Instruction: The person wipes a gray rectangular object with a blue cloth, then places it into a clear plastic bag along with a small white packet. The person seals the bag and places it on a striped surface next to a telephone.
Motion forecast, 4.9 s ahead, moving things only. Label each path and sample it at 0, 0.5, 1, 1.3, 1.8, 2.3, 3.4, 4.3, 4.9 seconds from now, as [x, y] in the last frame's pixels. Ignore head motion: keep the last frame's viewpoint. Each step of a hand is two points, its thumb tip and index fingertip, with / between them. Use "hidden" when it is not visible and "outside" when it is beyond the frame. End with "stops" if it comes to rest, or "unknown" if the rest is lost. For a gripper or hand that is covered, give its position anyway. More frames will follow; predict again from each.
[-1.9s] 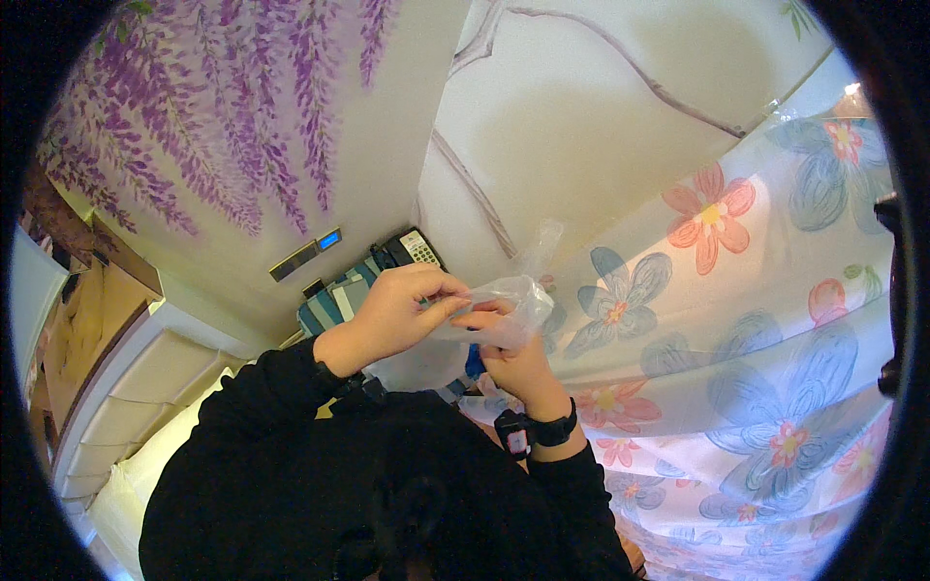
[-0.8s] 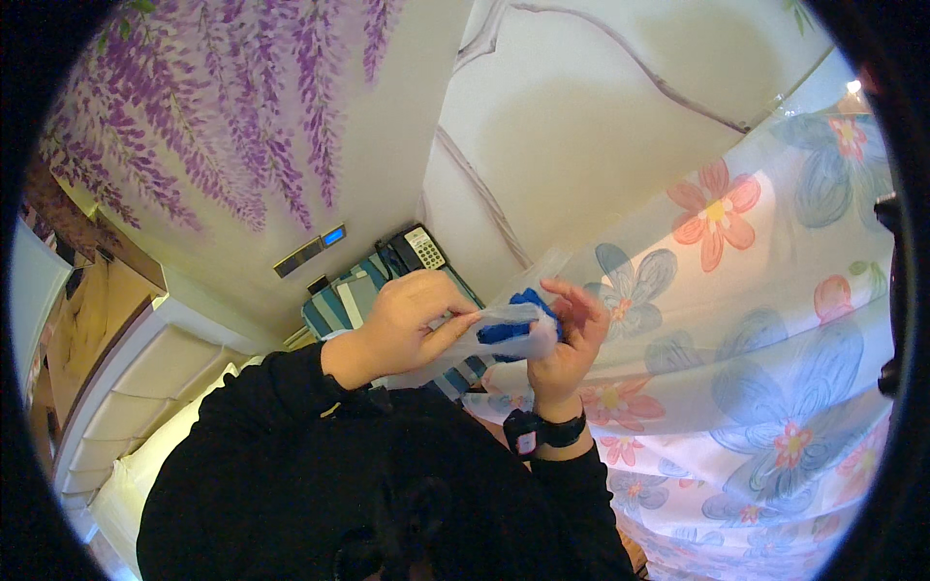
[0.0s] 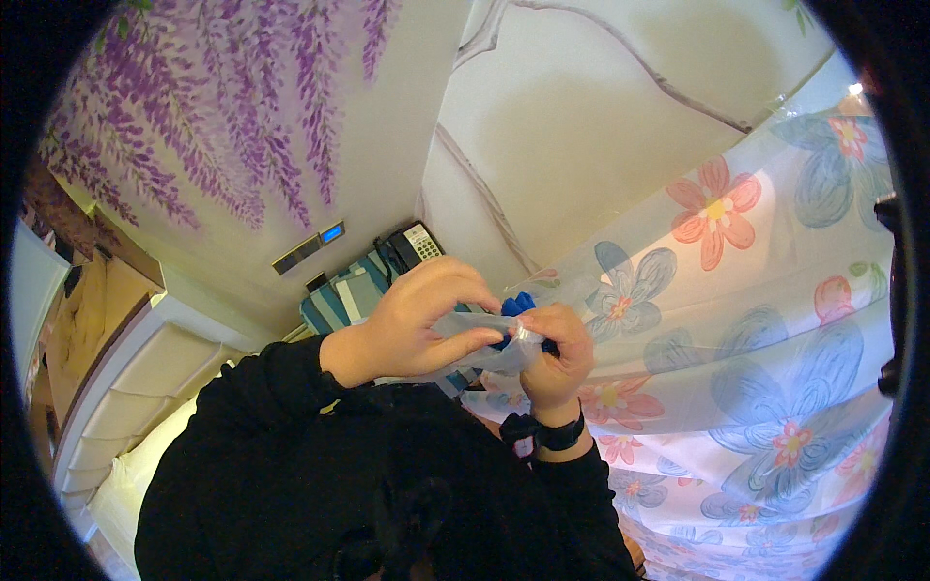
clear printed plastic bag: [487, 346] [494, 353] [494, 356] [463, 361] [467, 361] [472, 355] [460, 336] [457, 332] [472, 330]
blue cloth: [519, 309] [511, 312] [509, 312] [500, 316] [504, 320] [505, 345] [509, 368] [528, 339] [558, 346]
left hand: [488, 328]/[492, 313] [475, 344]/[491, 338] [482, 344]/[491, 320] [462, 335]/[469, 325] [479, 331]/[477, 308] [479, 336]/[473, 317] [453, 324]/[463, 314] [446, 332]/[439, 314] [420, 337]/[414, 324]
right hand: [518, 331]/[522, 320] [508, 342]/[505, 330] [505, 346]/[504, 339] [496, 350]/[498, 340] [502, 340]/[520, 333] [513, 327]/[525, 310] [514, 327]/[519, 291] [549, 306]/[549, 302] [617, 299]/[612, 295]

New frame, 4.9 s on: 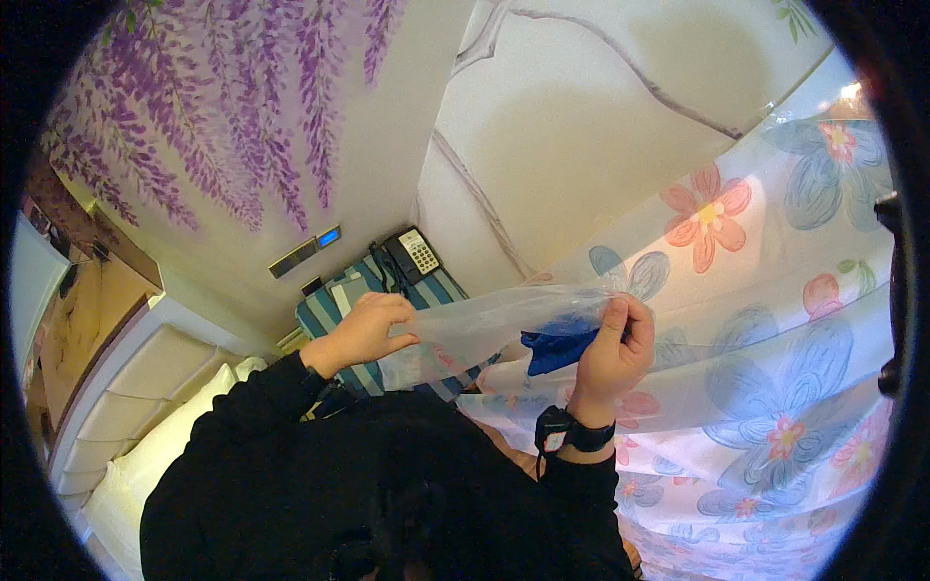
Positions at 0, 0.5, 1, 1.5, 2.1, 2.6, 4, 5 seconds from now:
clear printed plastic bag: [472, 331] [450, 326] [424, 326] [404, 295] [390, 311] [397, 319] [393, 305] [409, 291]
blue cloth: [557, 346] [576, 340] [569, 330] [555, 336] [437, 329] [473, 324] [471, 336] [465, 326]
left hand: [419, 338]/[414, 326] [357, 320]/[332, 309] [303, 304]/[285, 298] [281, 251]/[279, 243] [386, 300]/[387, 270] [360, 291]/[361, 279] [372, 260]/[367, 260] [388, 240]/[366, 211]
right hand: [612, 300]/[607, 296] [636, 292]/[626, 291] [625, 282]/[616, 282] [596, 283]/[596, 279] [429, 288]/[424, 276] [473, 279]/[473, 270] [454, 286]/[460, 289] [454, 286]/[458, 281]

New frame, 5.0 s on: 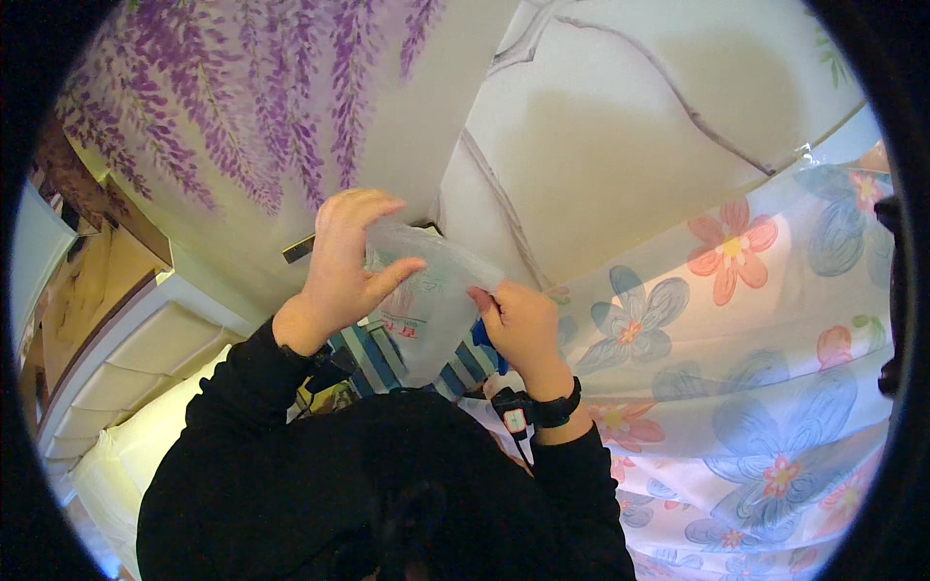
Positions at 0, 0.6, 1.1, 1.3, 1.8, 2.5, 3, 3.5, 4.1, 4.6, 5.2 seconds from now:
clear printed plastic bag: [432, 298] [408, 320] [423, 279] [433, 301] [420, 314] [436, 322] [444, 307] [461, 294] [424, 282] [427, 289] [457, 325]
blue cloth: [484, 337] [485, 374] [512, 360] [508, 375] [486, 342] [520, 330] [545, 321] [567, 320] [547, 340] stops
left hand: [416, 245]/[397, 212] [400, 258]/[403, 244] [360, 243]/[354, 228] [383, 258]/[379, 249] [407, 273]/[410, 262] [455, 285]/[464, 268] [356, 266]/[351, 274] [402, 273]/[415, 278] [346, 254]/[344, 227] [331, 260]/[331, 244] [451, 318]/[461, 313]
right hand: [477, 296]/[480, 290] [450, 331]/[463, 330] [496, 315]/[503, 315] [479, 334]/[495, 324] [488, 297]/[494, 297] [500, 286]/[481, 267] [555, 287]/[560, 287] [605, 285]/[609, 289] [586, 302]/[590, 305] [562, 307]/[568, 311] [514, 326]/[524, 314]

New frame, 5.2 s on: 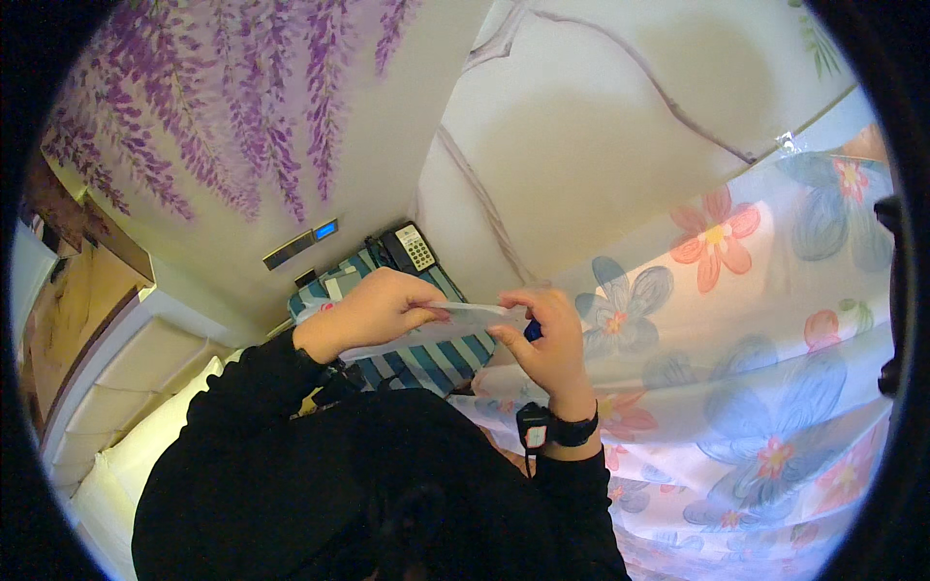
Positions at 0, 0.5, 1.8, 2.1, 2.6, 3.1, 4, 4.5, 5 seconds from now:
clear printed plastic bag: [443, 325] [427, 311] [460, 255] [473, 247] [449, 283] [428, 320] [412, 382] [392, 372] [398, 347]
blue cloth: [532, 331] [520, 360] [489, 360] [489, 364] [481, 367] [472, 381] [514, 364] hidden hidden
left hand: [437, 319]/[447, 313] [413, 293]/[418, 290] [390, 233]/[390, 226] [404, 259]/[403, 264] [386, 248]/[386, 254] [389, 262]/[392, 268] [423, 377]/[458, 332] [404, 363]/[409, 329] [389, 349]/[363, 330]
right hand: [500, 324]/[510, 311] [494, 326]/[499, 317] [482, 307]/[483, 304] [492, 302]/[488, 305] [489, 308]/[484, 303] [471, 322]/[466, 309] [426, 361]/[422, 353] [449, 369]/[453, 364] [470, 356]/[476, 343]

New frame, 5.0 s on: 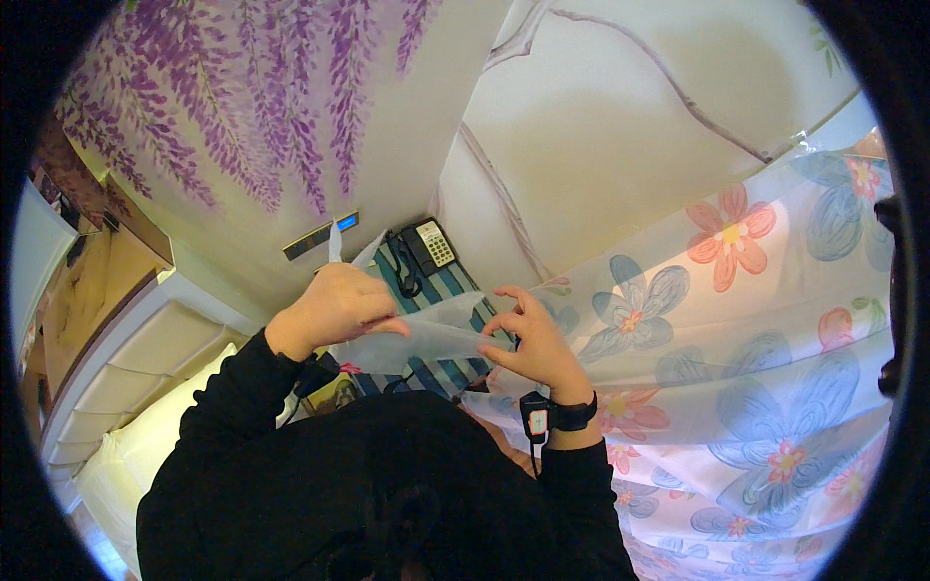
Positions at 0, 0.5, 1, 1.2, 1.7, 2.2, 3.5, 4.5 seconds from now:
clear printed plastic bag: [414, 334] [405, 337] [431, 341] [434, 338] [461, 334] [466, 318] [460, 284] [459, 332]
blue cloth: hidden hidden [542, 348] [541, 366] [521, 376] [517, 359] [510, 358] [519, 358]
left hand: [405, 335]/[380, 316] [401, 342]/[379, 316] [398, 339]/[366, 311] [400, 339]/[368, 311] [415, 318]/[381, 309] [426, 310]/[394, 312] [420, 266]/[421, 237] [444, 300]/[440, 272]
right hand: [485, 347]/[492, 334] [476, 365]/[485, 353] [510, 343]/[510, 325] [531, 324]/[527, 319] [592, 315]/[567, 292] [545, 291]/[530, 290] [513, 305]/[522, 274] [527, 305]/[530, 302]

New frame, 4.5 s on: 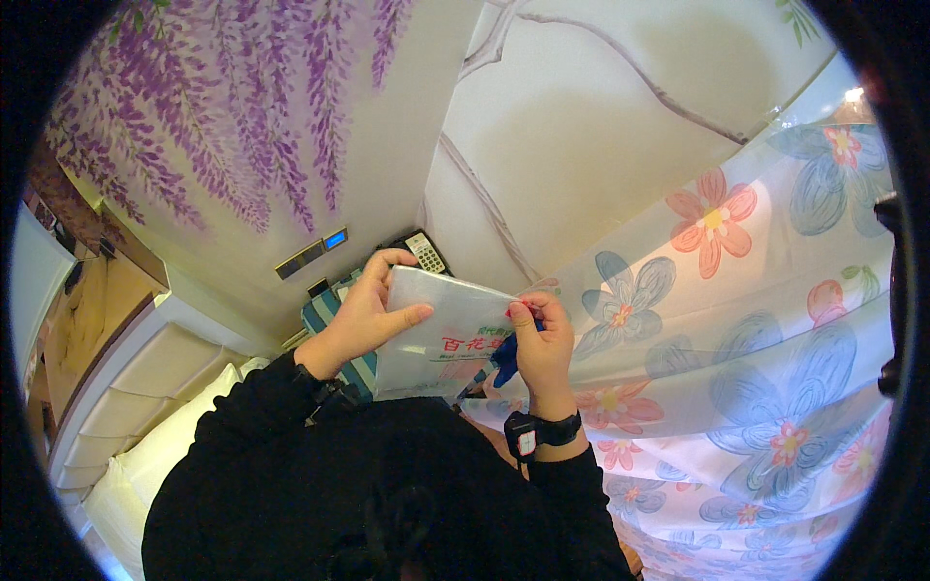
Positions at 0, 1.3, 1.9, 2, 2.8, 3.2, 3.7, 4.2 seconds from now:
clear printed plastic bag: [443, 337] [443, 294] [468, 310] [471, 317] [463, 300] [458, 317] [455, 323] [453, 292]
blue cloth: [506, 359] [504, 379] [516, 366] [511, 380] [513, 369] [519, 379] [502, 412] [499, 376]
left hand: [426, 307]/[421, 280] [399, 258]/[375, 220] [408, 307]/[438, 297] [407, 309]/[438, 302] [419, 303]/[419, 273] [426, 319]/[437, 310] [416, 305]/[428, 300] [405, 284]/[413, 274]
right hand: [509, 306]/[512, 303] [477, 336]/[479, 308] [539, 296]/[531, 280] [544, 294]/[532, 280] [490, 327]/[524, 267] [491, 322]/[485, 305] [499, 323]/[487, 311] [539, 301]/[534, 274]

